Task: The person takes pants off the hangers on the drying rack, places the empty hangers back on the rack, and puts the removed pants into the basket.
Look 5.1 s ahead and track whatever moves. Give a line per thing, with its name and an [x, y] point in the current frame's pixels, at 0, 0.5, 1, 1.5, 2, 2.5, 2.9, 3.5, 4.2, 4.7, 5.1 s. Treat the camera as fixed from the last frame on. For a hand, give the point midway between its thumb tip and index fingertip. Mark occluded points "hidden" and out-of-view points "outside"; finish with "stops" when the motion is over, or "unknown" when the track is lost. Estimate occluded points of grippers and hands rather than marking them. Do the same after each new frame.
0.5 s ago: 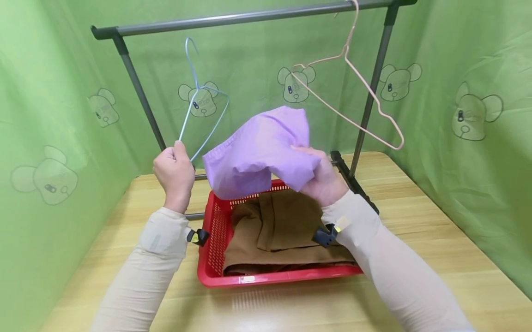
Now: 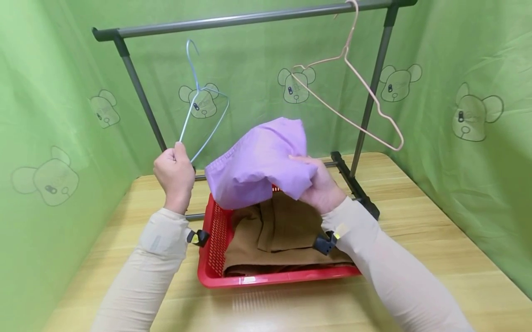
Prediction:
purple pants: [262, 161] [261, 169] [257, 175] [250, 182] [252, 182] [260, 186] [265, 189] [272, 195] [276, 207] [276, 213] [278, 217]
right hand: [298, 155] [299, 162] [294, 168] [289, 174] [296, 173] [306, 179] [310, 183] [319, 183] [325, 189] [317, 203] [316, 209]

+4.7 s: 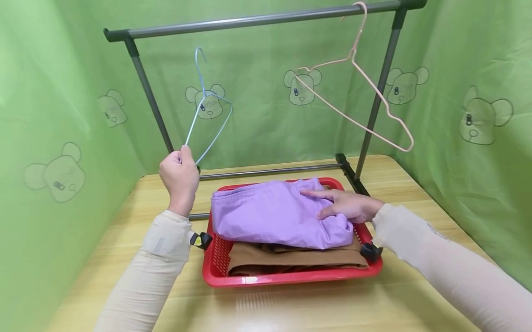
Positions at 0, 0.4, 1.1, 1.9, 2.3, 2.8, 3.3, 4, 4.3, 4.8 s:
purple pants: [281, 214] [282, 218] [280, 224] stops
blue wire hanger: [206, 108] [206, 108] [205, 109] [205, 108] [204, 110] [200, 109] [196, 105] [192, 91] [189, 87] [188, 82]
left hand: [201, 156] [202, 156] [201, 156] [202, 157] [200, 159] [196, 159] [194, 158] [193, 154] [192, 154] [191, 145]
right hand: [322, 204] [321, 211] [317, 222] [318, 225] [319, 224] [318, 216] [326, 206] [349, 203] [356, 196] [356, 200]

